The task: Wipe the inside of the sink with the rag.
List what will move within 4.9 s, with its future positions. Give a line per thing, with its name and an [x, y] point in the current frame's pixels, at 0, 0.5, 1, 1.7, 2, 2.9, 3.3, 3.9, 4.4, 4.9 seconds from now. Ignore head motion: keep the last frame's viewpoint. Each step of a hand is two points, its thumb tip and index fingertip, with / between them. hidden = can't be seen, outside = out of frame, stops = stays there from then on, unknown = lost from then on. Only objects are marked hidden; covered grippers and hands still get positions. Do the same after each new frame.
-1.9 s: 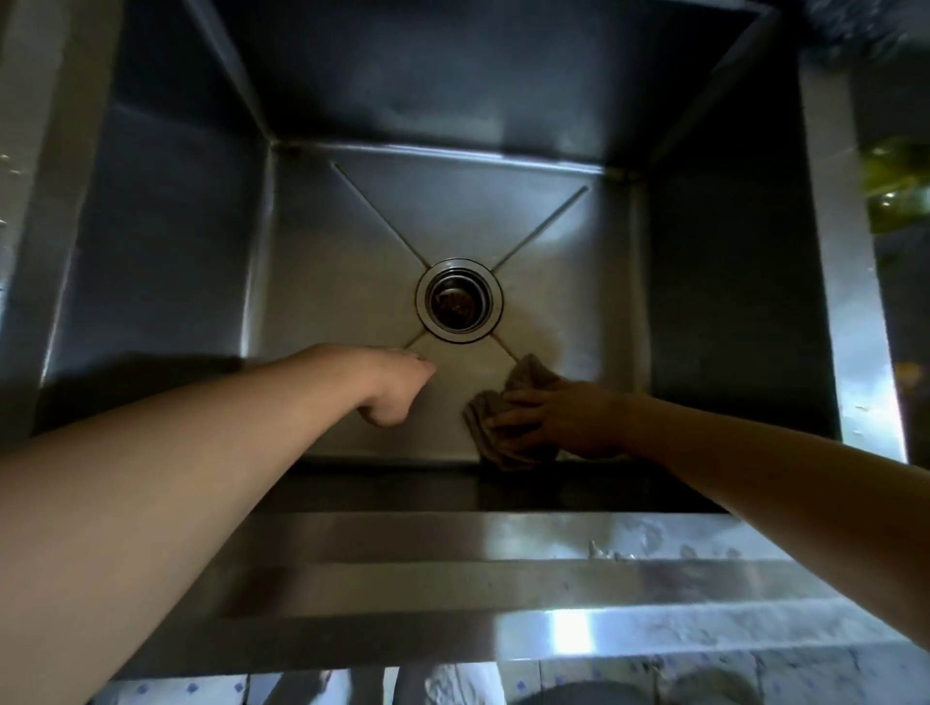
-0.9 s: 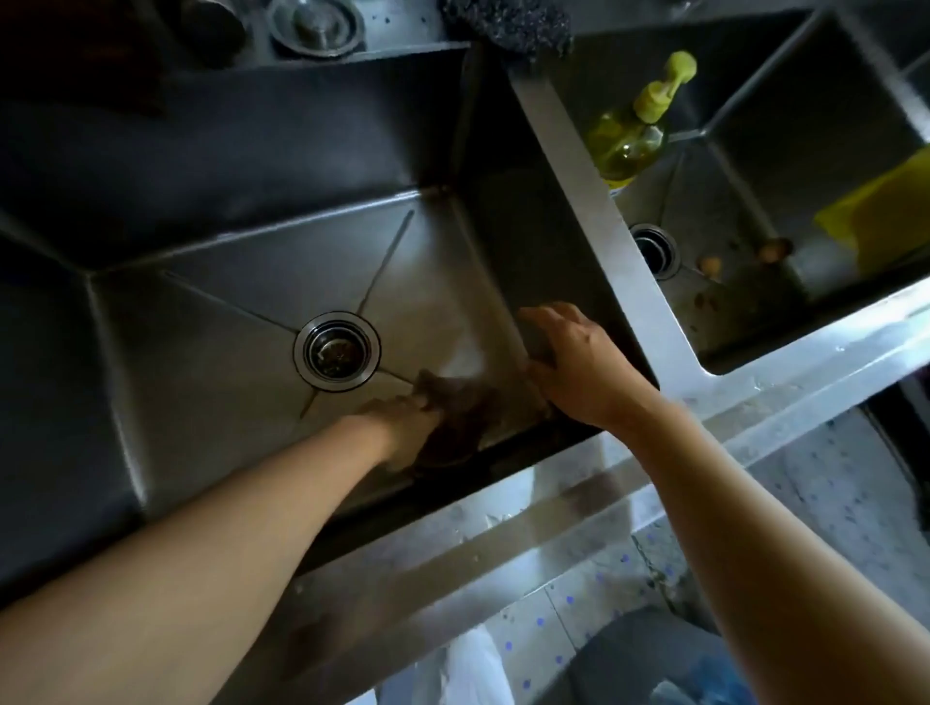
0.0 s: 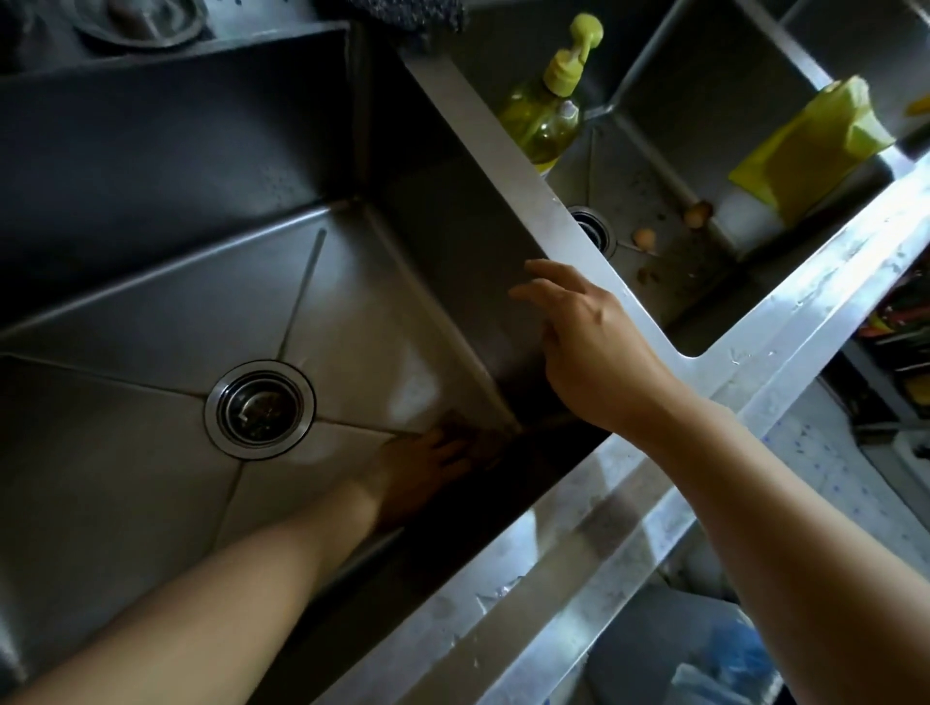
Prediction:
gray-brown rag: [465, 448] [490, 416] [467, 395] [483, 396] [496, 415] [396, 277] [406, 365] [360, 387] [353, 260] [241, 300]
left hand: [458, 479]/[470, 465] [483, 451]/[507, 435] [460, 393]/[480, 357] [494, 387]/[498, 358] [527, 421]/[533, 400] [392, 274]/[395, 235] [398, 371]/[404, 347] [338, 413]/[344, 361] [345, 268]/[356, 233] [229, 329]/[222, 282]
right hand: [559, 325]/[508, 284] [568, 302]/[523, 247] [549, 310]/[517, 226] [561, 278]/[543, 217] [573, 249]/[558, 191] [478, 225]/[454, 205] [439, 270]/[419, 233] [404, 273]/[378, 231] [374, 251]/[360, 211] [365, 291]/[328, 247]

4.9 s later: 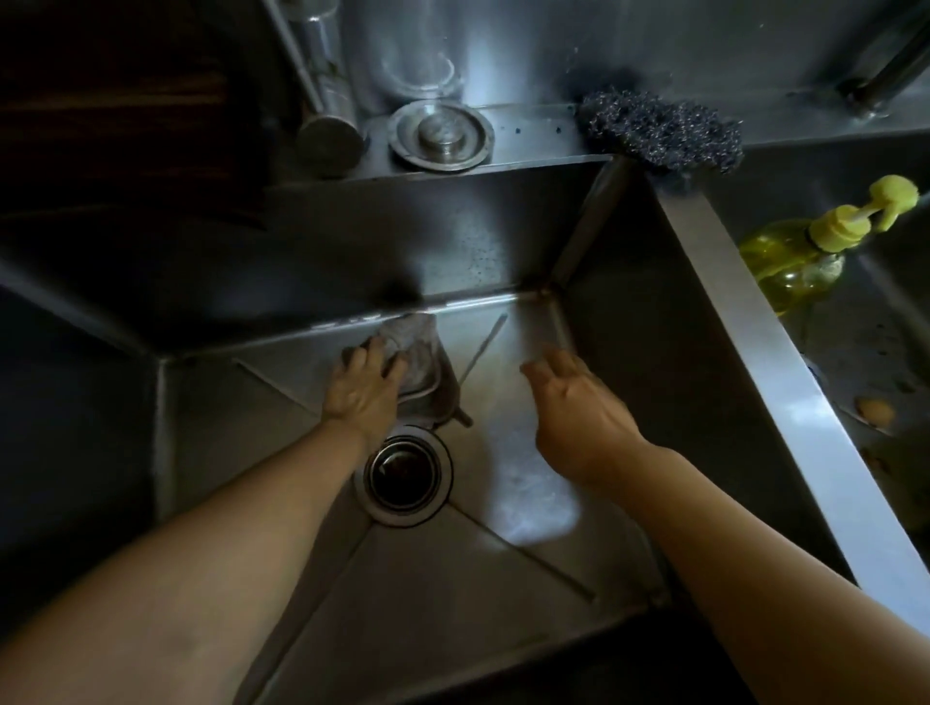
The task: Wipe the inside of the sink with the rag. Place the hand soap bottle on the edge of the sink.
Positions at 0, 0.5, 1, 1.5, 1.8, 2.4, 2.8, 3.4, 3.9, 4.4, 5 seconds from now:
gray-brown rag: [414, 366] [365, 402] [464, 488] [339, 461] [336, 509] [297, 618] [337, 671] [355, 604] [339, 561] [638, 494] [789, 443]
left hand: [396, 391]/[404, 346] [347, 443]/[342, 393] [468, 488]/[463, 456] [309, 479]/[315, 429] [319, 499]/[315, 468] [297, 584]/[280, 565] [318, 695]/[313, 679] [314, 649]/[336, 636] [246, 681]/[211, 589] [713, 701]/[678, 633] [869, 451]/[851, 404]
right hand: [544, 414]/[518, 356] [500, 447]/[472, 390] [518, 481]/[489, 420] [428, 480]/[401, 415] [387, 493]/[367, 426] [422, 537]/[399, 472] [417, 553]/[390, 492] [418, 603]/[398, 502] outside/[318, 535] [719, 699]/[820, 629] outside

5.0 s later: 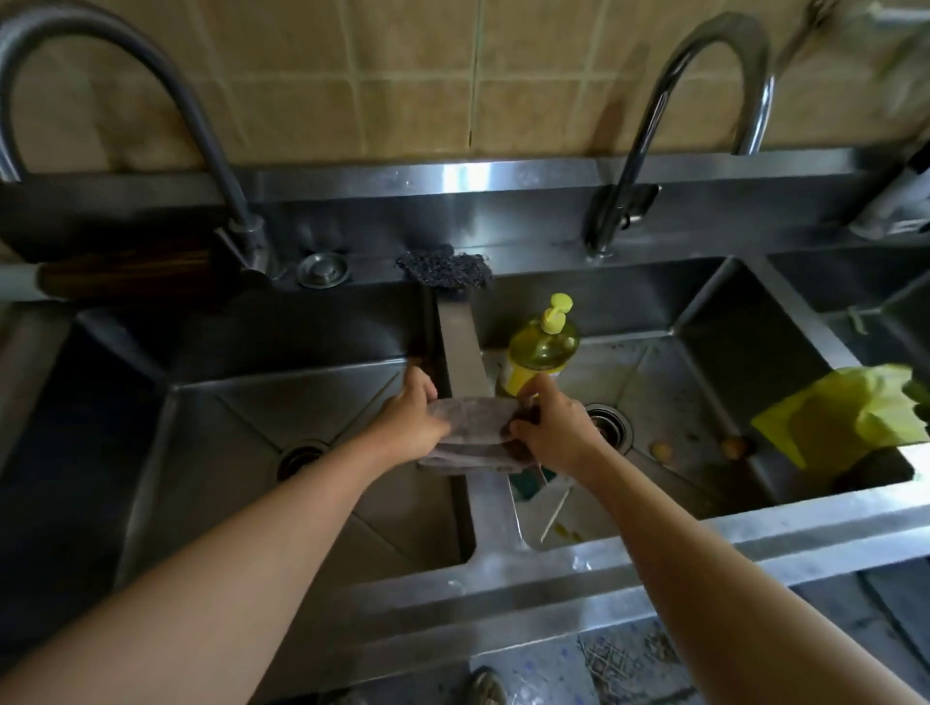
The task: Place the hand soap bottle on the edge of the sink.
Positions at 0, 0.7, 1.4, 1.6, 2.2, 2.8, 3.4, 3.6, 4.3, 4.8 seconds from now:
gray-brown rag: [477, 433] [464, 400] [463, 415] stops
yellow pump soap bottle: [538, 355] [538, 355] [547, 351] [547, 352] [550, 347] [556, 237] [444, 218] [453, 214] [547, 206] [520, 214]
left hand: [448, 417]/[438, 395] [444, 392]/[445, 371] [564, 325]/[539, 286] [571, 322]/[552, 290] [574, 309]/[563, 296] [606, 138]/[590, 122] [490, 86]/[472, 67] [497, 78]/[481, 63] [578, 106]/[570, 94] [514, 160]/[482, 130]
right hand: [516, 422]/[519, 395] [494, 400]/[497, 368] [585, 336]/[590, 302] [592, 336]/[591, 304] [589, 339]/[588, 308] [568, 262]/[601, 188] [448, 229]/[480, 154] [456, 227]/[486, 144] [544, 215]/[571, 145] [521, 216]/[546, 153]

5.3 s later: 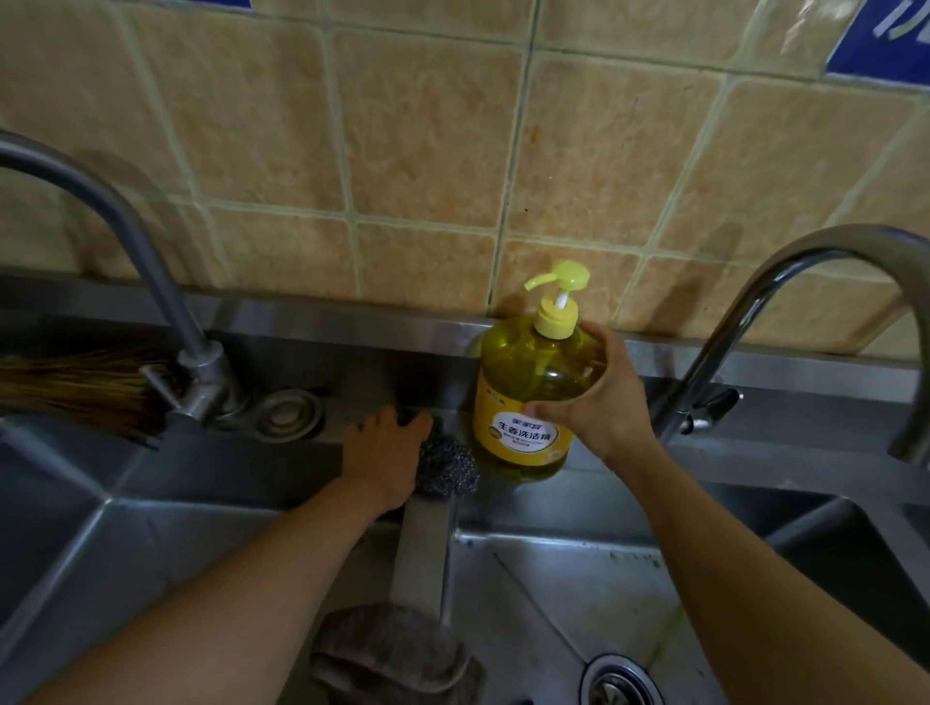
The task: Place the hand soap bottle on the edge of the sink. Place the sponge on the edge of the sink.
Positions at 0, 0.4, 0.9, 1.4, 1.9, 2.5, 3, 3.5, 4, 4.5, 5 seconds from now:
yellow pump soap bottle: [533, 397] [513, 391] [482, 387] [494, 386] [497, 387] [483, 385] stops
steel wool scourer: [433, 462] [413, 445] [385, 423] [387, 418] [380, 424] [363, 425] stops
dark green sponge: outside outside outside outside outside outside outside outside outside [565, 676] [575, 531]
left hand: [412, 467]/[424, 418] [392, 439]/[404, 396] [371, 426]/[374, 386] [381, 443]/[377, 383] [386, 460]/[374, 402] [428, 502]/[414, 433] [568, 681]/[567, 598] outside/[514, 696] outside [553, 665]/[547, 647] [556, 514]/[555, 501]
right hand: [520, 413]/[572, 324] [495, 405]/[550, 320] [469, 401]/[514, 317] [492, 406]/[540, 313] [489, 413]/[553, 332] [525, 484]/[562, 415] [590, 671]/[606, 585] outside/[600, 666] outside/[608, 672] [647, 692]/[642, 652] [607, 533]/[614, 547]

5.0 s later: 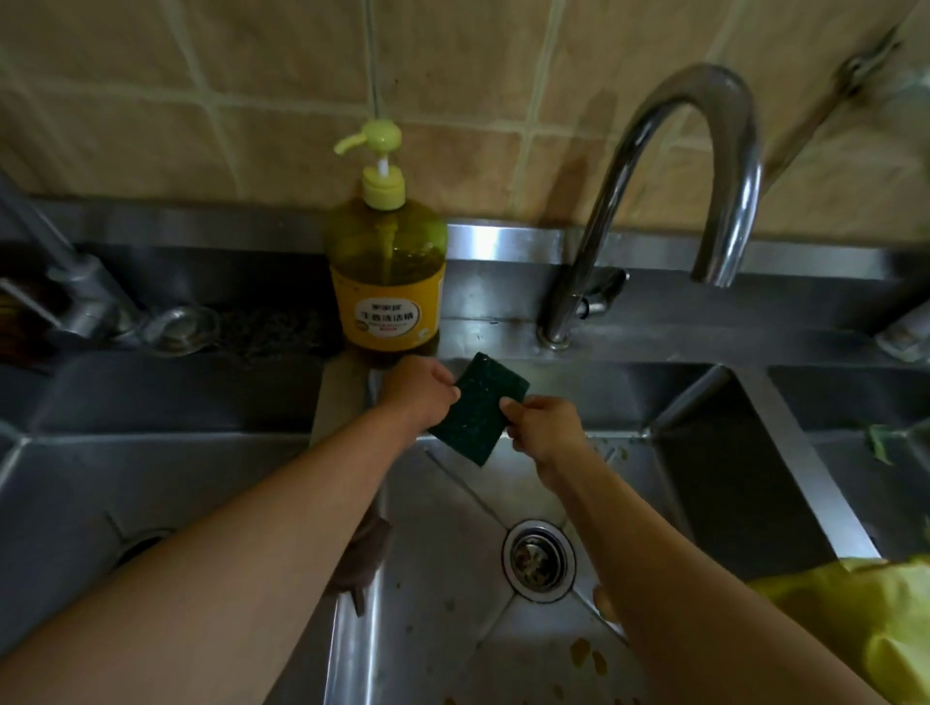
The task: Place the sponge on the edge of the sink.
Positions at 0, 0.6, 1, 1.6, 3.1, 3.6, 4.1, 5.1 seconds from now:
dark green sponge: [478, 407] [488, 339] [481, 338] [508, 397] [556, 421] [551, 425] [549, 417] [524, 405]
left hand: [454, 391]/[456, 381] [436, 379]/[438, 369] [438, 384]/[443, 378] [490, 396]/[493, 374] [534, 432]/[534, 411] [541, 410]/[542, 408] [537, 405]/[537, 402] [503, 410]/[504, 395]
right hand: [502, 403]/[505, 413] [499, 355]/[500, 354] [495, 356]/[497, 353] [492, 407]/[512, 393] [561, 425]/[566, 426] [564, 417]/[559, 414] [559, 408]/[560, 408] [530, 418]/[542, 408]

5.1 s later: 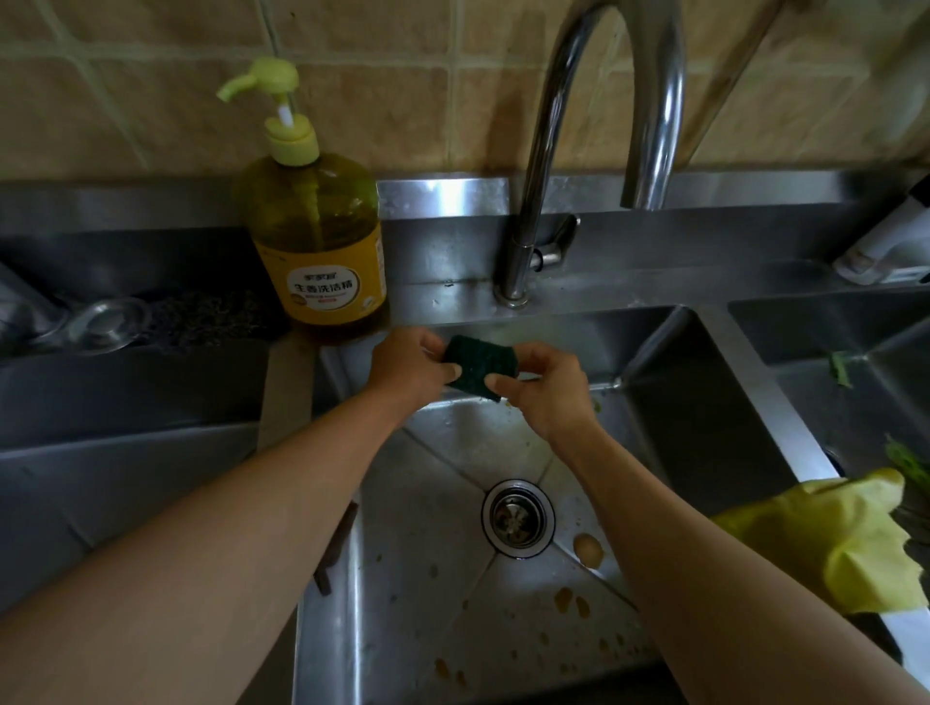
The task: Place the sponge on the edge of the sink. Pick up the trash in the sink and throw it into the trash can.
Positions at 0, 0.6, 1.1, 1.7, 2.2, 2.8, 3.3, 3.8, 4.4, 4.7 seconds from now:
dark green sponge: [480, 365] [459, 355] [428, 299] [427, 298] [427, 298] hidden hidden hidden hidden hidden
left hand: [459, 373]/[458, 357] [400, 373]/[404, 344] [402, 357]/[402, 359] [461, 402]/[425, 419] [544, 501]/[536, 485] [508, 524]/[510, 509] [512, 528]/[509, 511] [536, 529]/[536, 513] [577, 511]/[589, 494] [624, 506]/[630, 497]
right hand: [487, 378]/[498, 366] [491, 357]/[488, 354] [450, 300]/[468, 301] [519, 396]/[524, 404] [649, 520]/[639, 503] [604, 558]/[590, 516] [578, 555]/[577, 517] [626, 545]/[619, 516] [668, 517]/[657, 502] [722, 500]/[725, 465]

